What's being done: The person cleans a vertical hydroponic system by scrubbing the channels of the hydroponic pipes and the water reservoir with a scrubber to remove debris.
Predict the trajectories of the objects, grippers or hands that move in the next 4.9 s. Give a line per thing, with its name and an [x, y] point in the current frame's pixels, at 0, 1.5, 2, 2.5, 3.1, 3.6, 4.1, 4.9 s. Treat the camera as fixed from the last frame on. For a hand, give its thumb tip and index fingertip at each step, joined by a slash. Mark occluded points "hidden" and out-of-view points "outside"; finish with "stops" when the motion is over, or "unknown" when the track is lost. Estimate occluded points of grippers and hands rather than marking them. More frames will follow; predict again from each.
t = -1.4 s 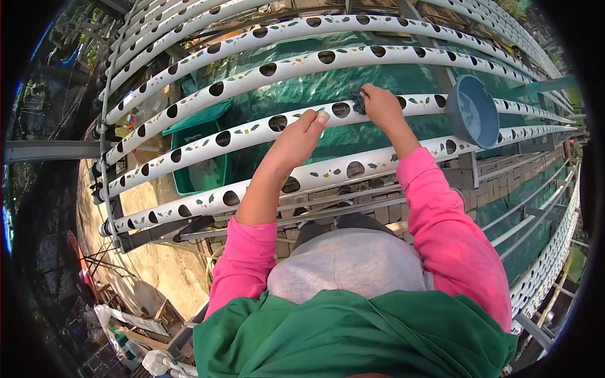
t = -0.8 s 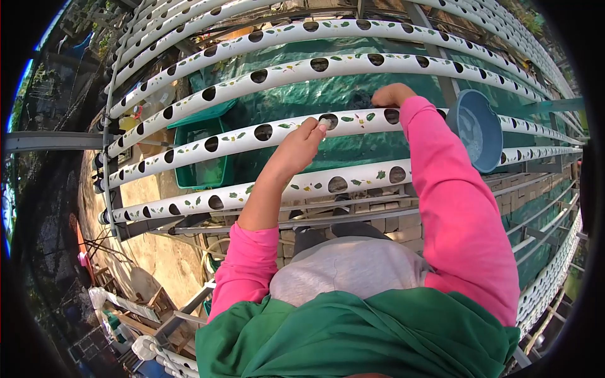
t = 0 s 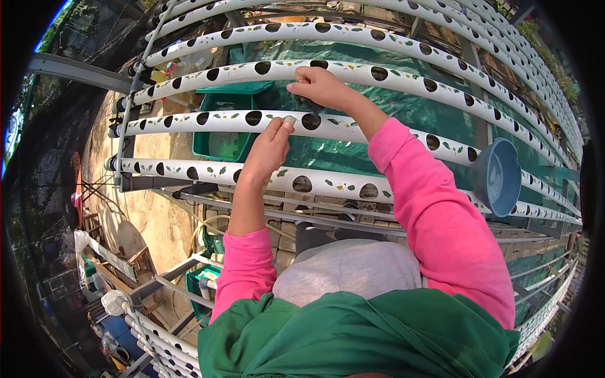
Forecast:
dark green mesh scrubber: [310, 102] [227, 120] [216, 112] [220, 125] [193, 124] [195, 110] [171, 119] [140, 132]
pale yellowish water hose: [289, 121] [203, 133] [203, 128] [198, 130] [189, 134] [153, 132] [137, 133] [134, 136]
left hand: [289, 122]/[294, 133] [200, 133]/[210, 140] [200, 130]/[211, 137] [196, 130]/[207, 136] [187, 136]/[195, 137] [149, 135]/[159, 137] [134, 134]/[143, 137] [132, 139]/[140, 140]
right hand: [290, 90]/[309, 89] [217, 116]/[237, 113] [209, 120]/[227, 112] [229, 132]/[215, 111] [200, 129]/[188, 114] [190, 110]/[201, 118] [150, 132]/[147, 119] [140, 135]/[135, 122]

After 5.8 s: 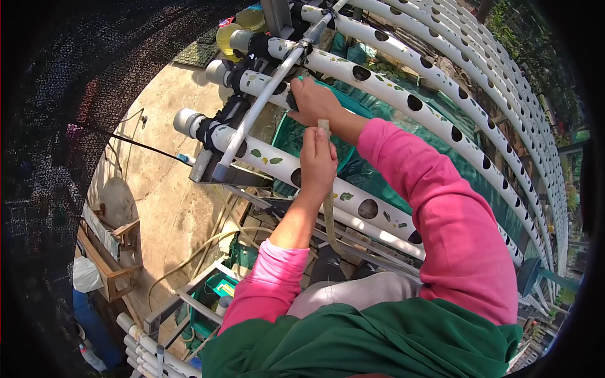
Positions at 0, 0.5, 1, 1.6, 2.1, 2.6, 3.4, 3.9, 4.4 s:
dark green mesh scrubber: [292, 100] [353, 108] [375, 129] [440, 180] [440, 223] hidden hidden [279, 151] [369, 182]
pale yellowish water hose: [323, 127] [324, 127] [339, 128] [435, 204] [449, 241] [349, 225] [276, 197] [263, 199] [320, 208]
left hand: [320, 130]/[331, 137] [322, 129]/[331, 136] [333, 127]/[341, 136] [438, 206]/[426, 206] [451, 245]/[439, 241] [351, 225]/[350, 229] [278, 198]/[287, 203] [259, 199]/[270, 206] [320, 208]/[324, 214]
right hand: [291, 116]/[296, 85] [342, 104]/[338, 124] [365, 140]/[378, 126] [437, 193]/[446, 175] [433, 234]/[433, 223] [356, 214]/[358, 195] [279, 138]/[283, 153] [265, 176]/[259, 156] [350, 186]/[350, 203]

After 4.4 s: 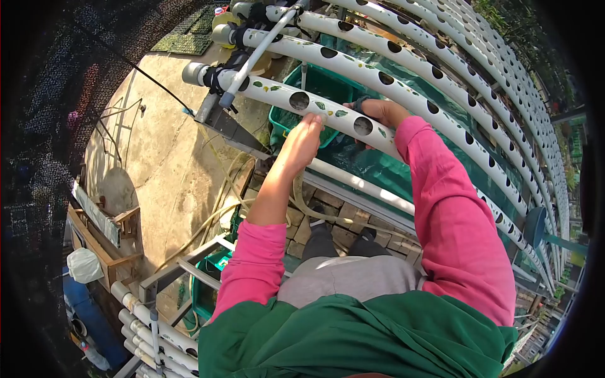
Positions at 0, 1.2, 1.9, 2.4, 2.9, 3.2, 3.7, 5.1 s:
dark green mesh scrubber: [360, 104] [427, 162] [458, 187] [467, 188] [480, 206] [462, 202] [494, 219] [504, 221]
pale yellowish water hose: [317, 118] [421, 160] [456, 178] [467, 186] [481, 197] [482, 198] [493, 204] [510, 216]
left hand: [317, 115]/[322, 127] [421, 157]/[412, 166] [460, 178]/[447, 184] [471, 185]/[459, 191] [485, 197]/[472, 201] [485, 198]/[473, 200] [496, 205]/[485, 207] [512, 216]/[504, 216]
right hand: [343, 108]/[346, 126] [421, 169]/[428, 151] [454, 186]/[464, 173] [462, 187]/[472, 182] [475, 212]/[469, 201] [476, 209]/[478, 194] [487, 202]/[495, 214] [507, 218]/[506, 218]

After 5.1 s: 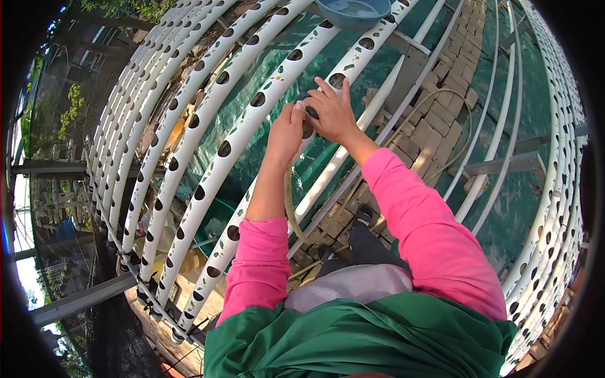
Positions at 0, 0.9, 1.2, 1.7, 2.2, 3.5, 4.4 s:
dark green mesh scrubber: [311, 112] [369, 46] [356, 69] [335, 108] [311, 145] [301, 124] [334, 84]
pale yellowish water hose: [300, 106] [335, 68] [334, 69] [331, 68] [295, 114] [279, 136] [302, 111]
left hand: [297, 106]/[302, 116] [337, 66]/[329, 76] [335, 67]/[328, 78] [333, 66]/[326, 75] [295, 113]/[289, 123] [276, 136]/[276, 140] [299, 110]/[299, 122]
right hand: [303, 111]/[309, 103] [356, 57]/[372, 46] [371, 59]/[356, 58] [352, 88]/[330, 87] [331, 118]/[305, 123] [293, 141]/[303, 135] [351, 96]/[342, 88]

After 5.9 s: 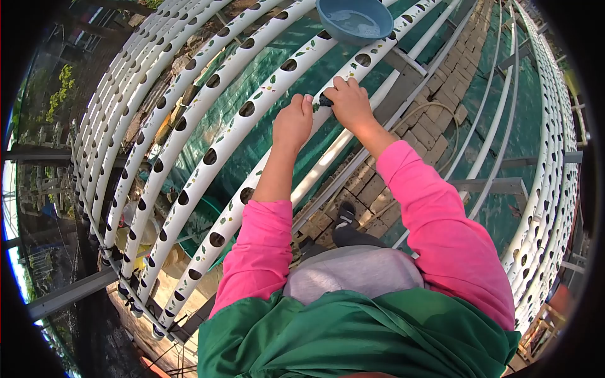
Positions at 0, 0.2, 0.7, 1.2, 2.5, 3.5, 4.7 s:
dark green mesh scrubber: [325, 99] [332, 101] [324, 91] [323, 95] [297, 35] hidden [284, 59]
pale yellowish water hose: [308, 98] [308, 99] [307, 98] [306, 97] [288, 91] [275, 87] [270, 87]
left hand: [308, 97]/[302, 107] [307, 97]/[301, 107] [307, 96]/[302, 107] [305, 96]/[300, 107] [286, 89]/[287, 102] [273, 84]/[271, 96] [270, 85]/[270, 99]
right hand: [336, 97]/[325, 89] [346, 111]/[338, 107] [333, 86]/[329, 78] [334, 110]/[326, 105] outside [299, 76]/[294, 77] [291, 54]/[278, 49]

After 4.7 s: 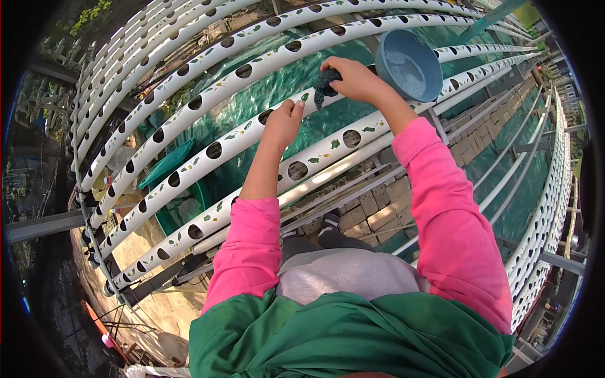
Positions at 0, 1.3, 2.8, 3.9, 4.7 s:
dark green mesh scrubber: [326, 83] [288, 103] [243, 92] [263, 120] [264, 118]
pale yellowish water hose: [301, 104] [246, 123] stops
left hand: [301, 102]/[295, 115] [241, 125]/[241, 124] stops
right hand: [336, 82]/[325, 69] [283, 127]/[265, 118] [244, 77]/[238, 69] [269, 116]/[264, 113] [282, 121]/[273, 119]

